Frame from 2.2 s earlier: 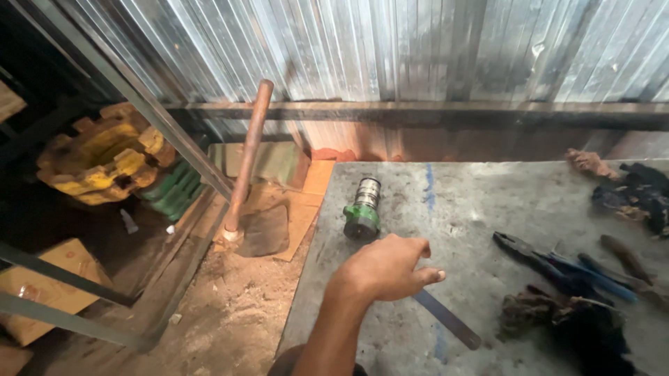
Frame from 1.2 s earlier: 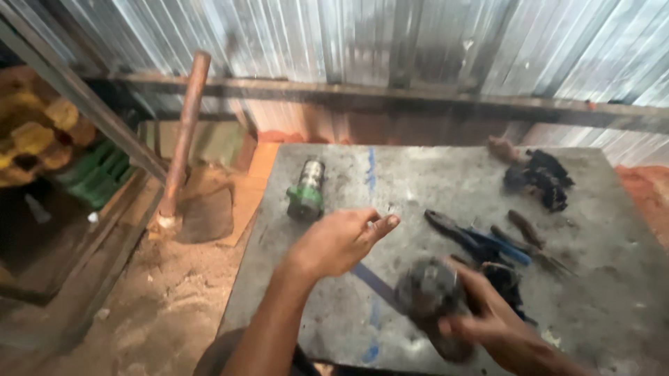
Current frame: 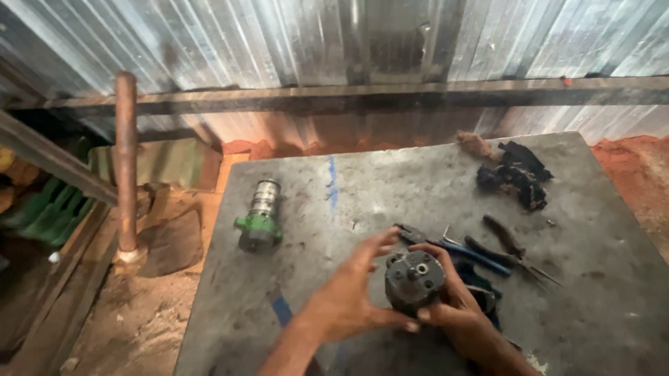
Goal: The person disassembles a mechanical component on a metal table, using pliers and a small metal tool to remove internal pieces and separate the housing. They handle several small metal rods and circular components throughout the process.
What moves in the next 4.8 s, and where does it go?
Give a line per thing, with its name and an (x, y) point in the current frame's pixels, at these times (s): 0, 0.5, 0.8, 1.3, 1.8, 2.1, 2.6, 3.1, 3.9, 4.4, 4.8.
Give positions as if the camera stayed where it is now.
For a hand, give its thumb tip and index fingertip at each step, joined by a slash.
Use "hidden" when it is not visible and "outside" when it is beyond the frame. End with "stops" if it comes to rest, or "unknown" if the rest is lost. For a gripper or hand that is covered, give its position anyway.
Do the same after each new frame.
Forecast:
black-capped cylindrical metal component: (414, 282) (368, 278) (364, 278) (387, 277) (384, 276) (381, 276) (394, 292) (370, 266) (385, 267) (347, 261) (368, 271)
dark greasy rag: (479, 295) (444, 304) (481, 301) (435, 283) (426, 264) (427, 266) (426, 253) (423, 300) (414, 263) (406, 273) (466, 340)
left hand: (410, 326)/(398, 240) (379, 276)/(365, 249) (387, 279)/(364, 252) (419, 296)/(375, 252) (405, 285)/(370, 255) (405, 287)/(366, 254) (424, 314)/(387, 263) (405, 281)/(362, 242) (412, 278)/(376, 237) (375, 251)/(334, 241) (398, 267)/(352, 245)
right hand: (422, 313)/(411, 250) (456, 329)/(436, 282) (490, 282)/(480, 256) (454, 292)/(446, 265) (375, 289)/(418, 260) (384, 291)/(402, 270) (426, 254)/(428, 245) (413, 326)/(402, 316) (415, 289)/(416, 271) (414, 297)/(415, 271) (396, 278)/(380, 288)

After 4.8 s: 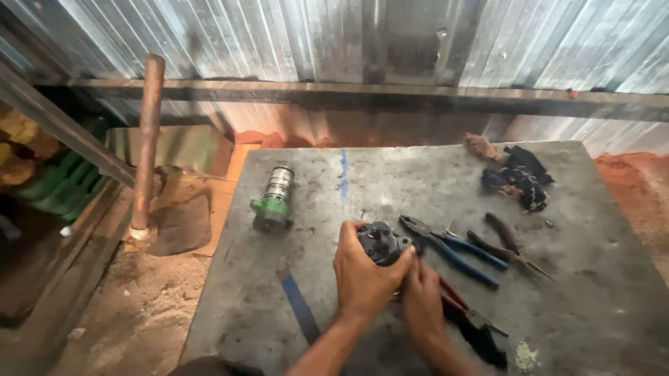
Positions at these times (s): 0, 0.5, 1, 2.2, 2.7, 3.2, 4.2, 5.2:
black-capped cylindrical metal component: (380, 248) (365, 248) (368, 266) (396, 261) (402, 253) (415, 270) (401, 267) (381, 256)
dark greasy rag: (465, 329) (424, 293) (408, 309) (507, 307) (406, 258) (496, 187) (464, 282) (464, 282)
small silver Allen key: (452, 232) (452, 232) (452, 232) (452, 232) (452, 232) (452, 232) (452, 225) (398, 229)
left hand: (409, 245)/(367, 224) (381, 233)/(344, 225) (373, 239)/(357, 218) (423, 277)/(394, 235) (429, 283)/(390, 208) (442, 293)/(383, 204) (423, 306)/(413, 229) (410, 275)/(395, 235)
right hand: (403, 261)/(388, 270) (409, 309)/(413, 284) (383, 314)/(368, 299) (541, 329)/(519, 305) (431, 273)/(405, 254) (529, 193)/(526, 178) (457, 226)/(451, 221) (416, 231)/(404, 224)

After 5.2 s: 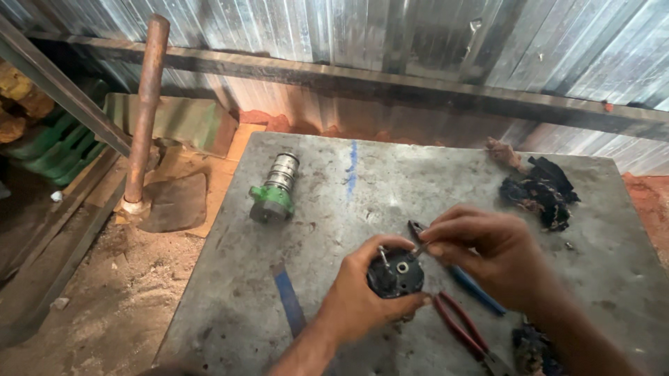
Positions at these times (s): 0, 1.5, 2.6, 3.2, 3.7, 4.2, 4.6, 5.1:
black-capped cylindrical metal component: (395, 275) (411, 286) (411, 288) (409, 282) (405, 271) (409, 289) (420, 278) (422, 278)
small silver Allen key: (420, 250) (426, 265) (401, 260) (410, 244) (413, 250) (431, 251) (449, 236) (451, 235)
left hand: (427, 302)/(413, 252) (438, 315)/(424, 256) (440, 315)/(416, 254) (437, 310)/(415, 254) (433, 302)/(394, 216) (336, 223)/(219, 132) (288, 163)/(204, 75) (293, 199)/(233, 133)
right hand: (438, 252)/(425, 242) (438, 260)/(424, 257) (427, 269)/(408, 253) (429, 258)/(412, 235) (425, 255)/(403, 244) (439, 251)/(420, 252) (454, 239)/(434, 240) (455, 240)/(436, 242)

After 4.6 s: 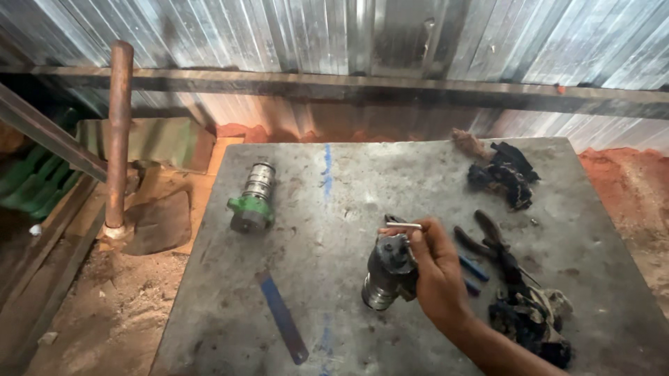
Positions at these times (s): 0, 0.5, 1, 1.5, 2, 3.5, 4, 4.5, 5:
black-capped cylindrical metal component: (390, 269) (391, 269) (378, 257) (376, 250) (388, 256) (382, 262) stops
small silver Allen key: (403, 226) (405, 225) (385, 228) (415, 235) (406, 241) (396, 233) (393, 224) (405, 229) (393, 234)
left hand: (242, 171)/(150, 97) (248, 204)/(181, 148) (405, 284)/(375, 222) (406, 279)/(377, 223) (406, 278)/(389, 225) (399, 287)/(395, 243) (397, 290)/(395, 242) (392, 281)/(390, 237) (396, 286)/(395, 240)
right hand: (417, 229)/(400, 232) (418, 230)/(402, 234) (400, 239)/(384, 236) (424, 222)/(412, 212) (415, 241)/(398, 227) (410, 235)/(404, 228) (404, 236)/(391, 223) (409, 237)/(399, 232) (400, 238)/(383, 230)

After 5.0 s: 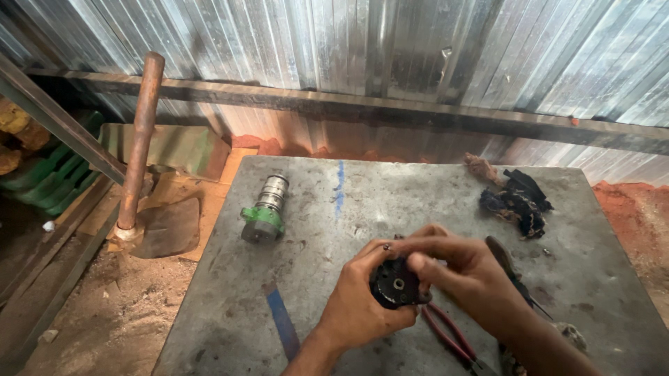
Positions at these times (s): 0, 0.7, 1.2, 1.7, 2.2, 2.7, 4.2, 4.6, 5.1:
black-capped cylindrical metal component: (396, 283) (393, 277) (383, 269) (382, 267) (379, 271) (381, 272) (381, 275) (379, 274) (374, 272)
small silver Allen key: (410, 254) (417, 246) (406, 269) (406, 268) (401, 277) (392, 265) (404, 272) (415, 255) (400, 274)
left hand: (413, 308)/(413, 260) (409, 302)/(404, 257) (413, 290)/(392, 250) (410, 288)/(385, 249) (410, 292)/(382, 249) (415, 292)/(385, 250) (413, 293)/(390, 252) (409, 297)/(385, 254) (410, 290)/(383, 254)
right hand: (418, 258)/(400, 249) (429, 252)/(421, 239) (415, 273)/(405, 265) (412, 276)/(404, 265) (407, 280)/(400, 269) (405, 273)/(396, 277) (412, 265)/(397, 283) (420, 249)/(405, 247) (405, 278)/(399, 287)

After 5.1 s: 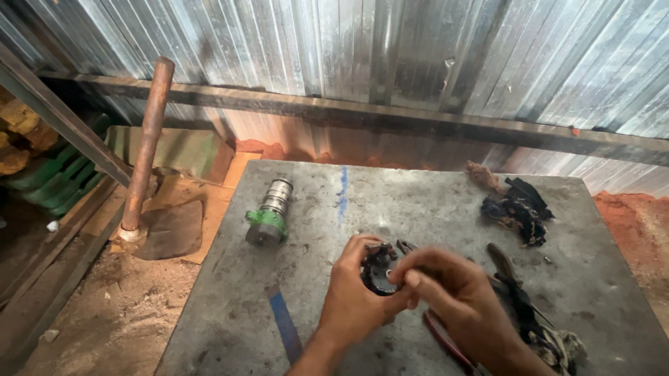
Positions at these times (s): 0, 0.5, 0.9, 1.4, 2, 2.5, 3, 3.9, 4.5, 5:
black-capped cylindrical metal component: (382, 270) (391, 275) (381, 272) (391, 275) (393, 283) (385, 274) (390, 275) (385, 291) (399, 291) (391, 294)
small silver Allen key: (408, 273) (418, 273) (413, 279) (412, 273) (413, 273) (415, 255) (408, 270) (406, 267) (417, 266) (408, 266)
left hand: (418, 289)/(390, 254) (419, 298)/(397, 253) (418, 293)/(390, 255) (422, 296)/(401, 251) (422, 303)/(408, 257) (413, 291)/(400, 254) (419, 296)/(407, 248) unknown
right hand: (413, 276)/(406, 285) (426, 270)/(417, 289) (413, 284)/(412, 265) (423, 264)/(410, 281) (423, 263)/(405, 269) (419, 262)/(401, 253) (400, 277)/(384, 263) (401, 269)/(380, 280) (412, 270)/(390, 280) (403, 271)/(381, 283)

